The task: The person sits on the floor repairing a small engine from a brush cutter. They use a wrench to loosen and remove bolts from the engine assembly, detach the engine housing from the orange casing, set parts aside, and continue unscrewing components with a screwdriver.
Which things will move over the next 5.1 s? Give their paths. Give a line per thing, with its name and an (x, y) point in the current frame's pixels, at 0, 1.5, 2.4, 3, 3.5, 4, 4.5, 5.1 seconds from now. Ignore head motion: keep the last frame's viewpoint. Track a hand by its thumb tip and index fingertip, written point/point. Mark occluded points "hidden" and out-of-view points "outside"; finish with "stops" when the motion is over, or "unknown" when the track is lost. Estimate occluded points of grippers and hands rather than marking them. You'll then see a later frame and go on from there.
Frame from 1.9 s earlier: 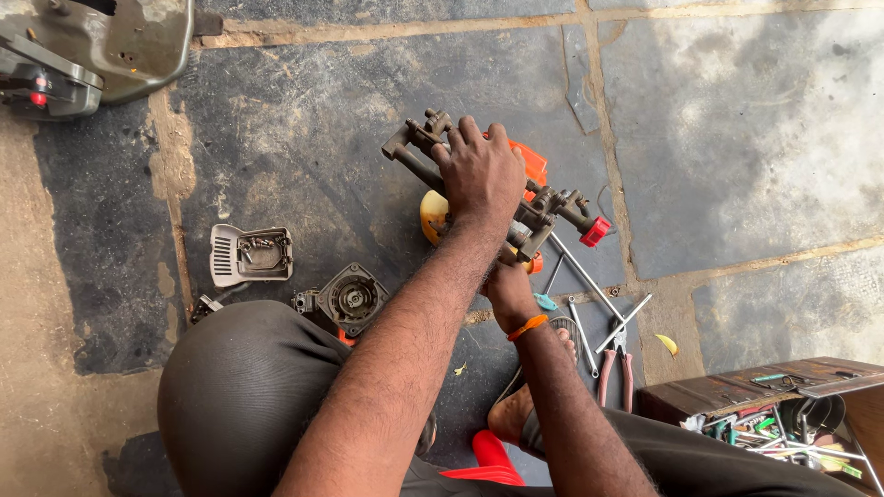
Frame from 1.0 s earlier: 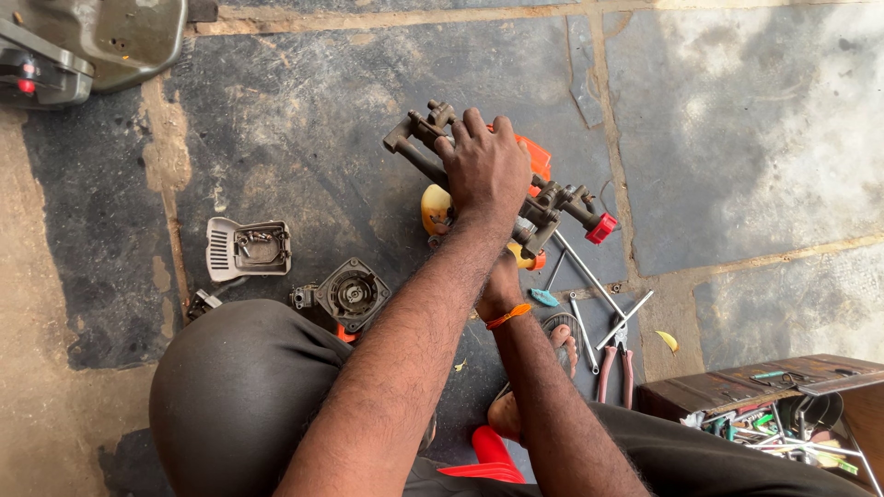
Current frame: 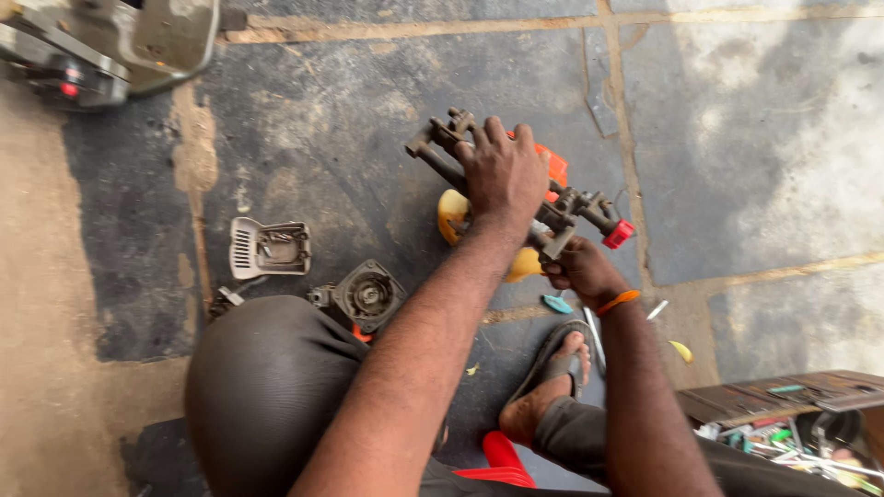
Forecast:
right hand: (548, 251)/(547, 257) (481, 244)/(478, 241) (520, 263)/(508, 266) (485, 252)/(483, 243) (491, 245)/(485, 236) (533, 253)/(529, 258) (516, 279)/(503, 280) (489, 255)/(482, 245)

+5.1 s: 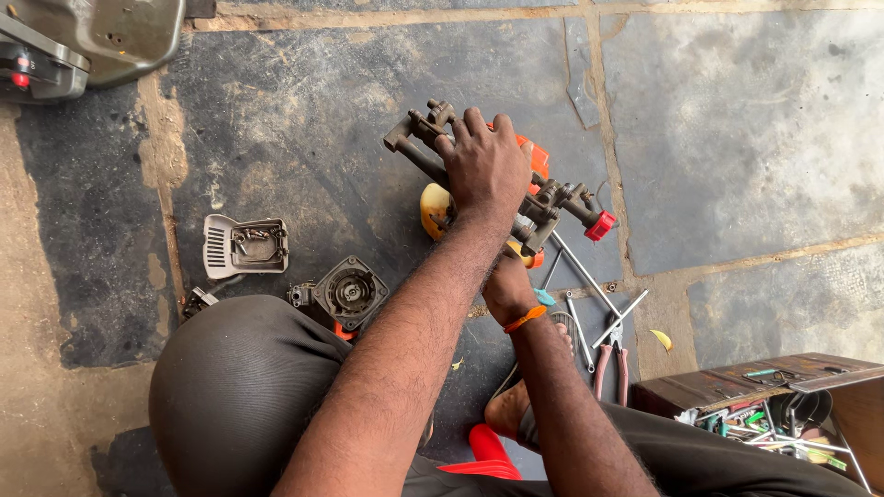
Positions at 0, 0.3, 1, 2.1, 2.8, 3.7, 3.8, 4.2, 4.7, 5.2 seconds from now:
right hand: (473, 245)/(466, 235) (464, 234)/(457, 232) (472, 240)/(465, 237) (464, 242)/(462, 230) (473, 251)/(468, 239) (465, 248)/(462, 237) (465, 246)/(464, 237) (461, 235)/(452, 226) (484, 251)/(473, 242) (505, 255)/(495, 260)

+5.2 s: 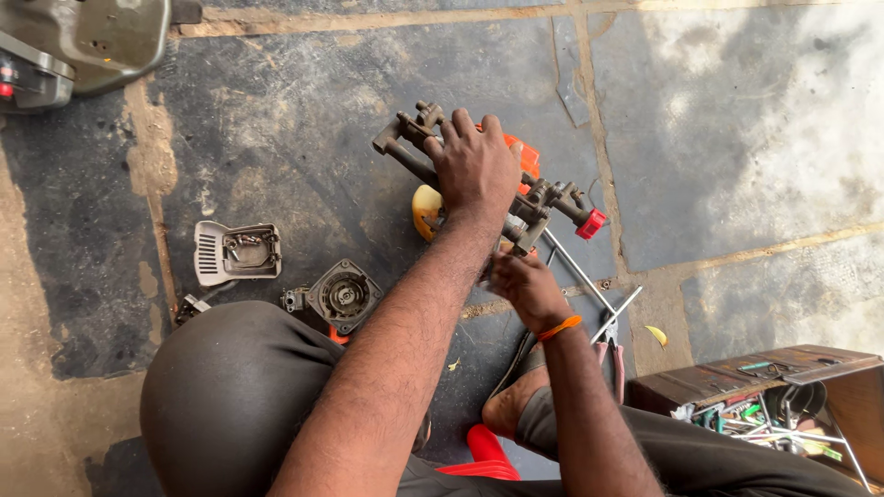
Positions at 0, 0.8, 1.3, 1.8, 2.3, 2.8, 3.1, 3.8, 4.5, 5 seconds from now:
metal pump assembly with red knob: (492, 184) (494, 183) (494, 181) (494, 183) (492, 183) (495, 185) (493, 185) (494, 185) (492, 196) (480, 201)
small dark wrench: hidden hidden hidden hidden hidden hidden hidden hidden (653, 224) (610, 266)
left hand: (512, 148)/(479, 131) (515, 148)/(483, 135) (516, 147)/(481, 131) (517, 147)/(482, 132) (515, 147)/(482, 133) (515, 150)/(482, 134) (514, 149)/(481, 135) (516, 148)/(482, 135) (511, 128)/(469, 118) (466, 232)/(456, 229)
right hand: (498, 251)/(489, 256) (460, 233)/(452, 229) (483, 230)/(473, 221) (529, 240)/(520, 239) (479, 260)/(468, 249) (467, 246)/(469, 237) (466, 248)/(468, 245) (457, 240)/(459, 236) (639, 218)/(632, 229) (591, 282)/(599, 275)

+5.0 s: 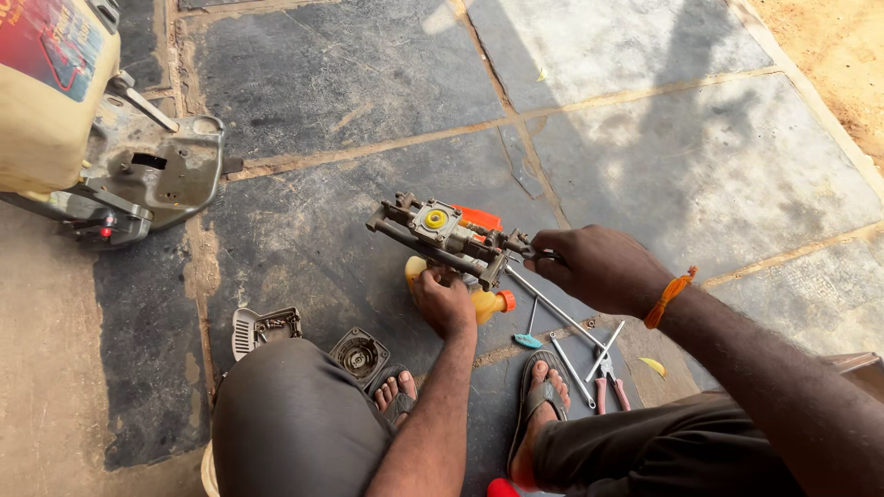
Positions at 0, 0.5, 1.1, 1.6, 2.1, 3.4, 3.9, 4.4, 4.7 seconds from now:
small dark wrench: (543, 254) (543, 257) (557, 277) (573, 280) (567, 278) (570, 281) (571, 282) (568, 280) (565, 271)
left hand: (450, 273)/(442, 272) (467, 276)/(456, 278) (476, 273)/(454, 275) (474, 272)/(453, 277) (476, 273)/(456, 278) (477, 271)/(453, 278) (479, 270)/(450, 274) (471, 272)/(452, 276) (408, 288)/(398, 290)
right hand: (529, 266)/(540, 265) (536, 261)/(536, 254) (546, 276)/(549, 274) (563, 279)/(565, 276) (560, 280)/(561, 278) (564, 282)/(564, 281) (564, 283)/(565, 281) (560, 281)/(563, 282) (558, 278)/(559, 274)

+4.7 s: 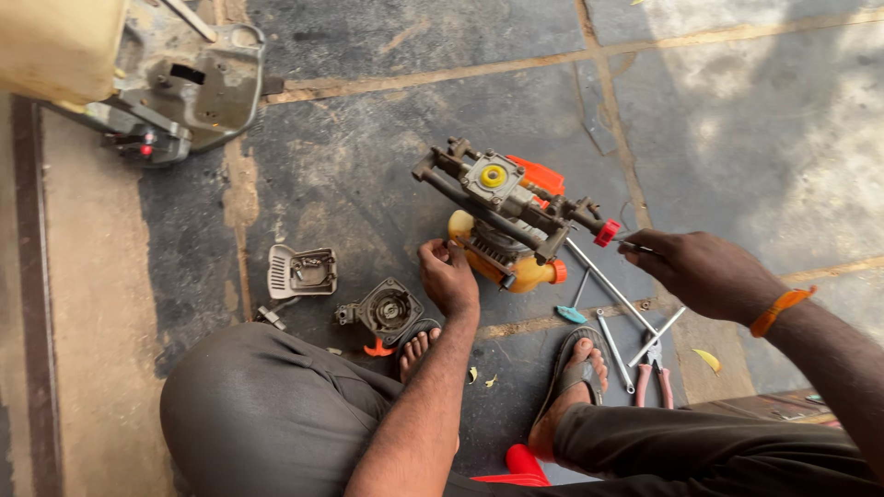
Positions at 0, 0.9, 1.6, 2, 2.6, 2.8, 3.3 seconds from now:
metal pump assembly with red knob: (507, 197) (507, 197) (507, 197) (497, 194) (553, 156) (615, 144) (637, 212)
orange engine with yellow fuel tank: (504, 244) (504, 244) (504, 244) (507, 235) (515, 228) stops
small dark wrench: (634, 247) (552, 341) (516, 372) stops
left hand: (449, 242)/(439, 243) (442, 236)/(429, 240) (530, 258)/(452, 238) (533, 261)/(467, 229) (534, 267)/(464, 231) (534, 262)/(462, 227) (530, 269)/(462, 236)
right hand: (629, 260)/(628, 254) (551, 349)/(554, 350) (519, 221)/(573, 157) (518, 258)/(536, 177) (562, 206)/(570, 164) (605, 195)/(639, 148) (627, 253)/(661, 194)

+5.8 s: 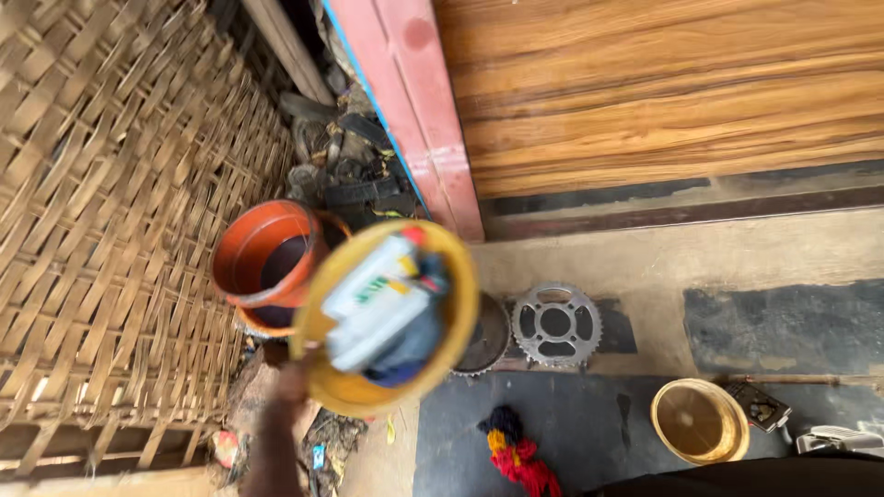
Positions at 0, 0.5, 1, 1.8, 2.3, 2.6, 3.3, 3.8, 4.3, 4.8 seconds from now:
yellow basin holding cans: (387, 318) (223, 226) hidden hidden hidden hidden hidden hidden hidden hidden
sprocket stand with metal legs: (557, 324) (557, 324) (557, 324) (657, 311) outside outside outside outside outside outside
left hand: (320, 335)/(325, 335) (226, 261)/(240, 275) (453, 282)/(423, 261) (711, 345)/(683, 309) outside outside outside outside outside outside

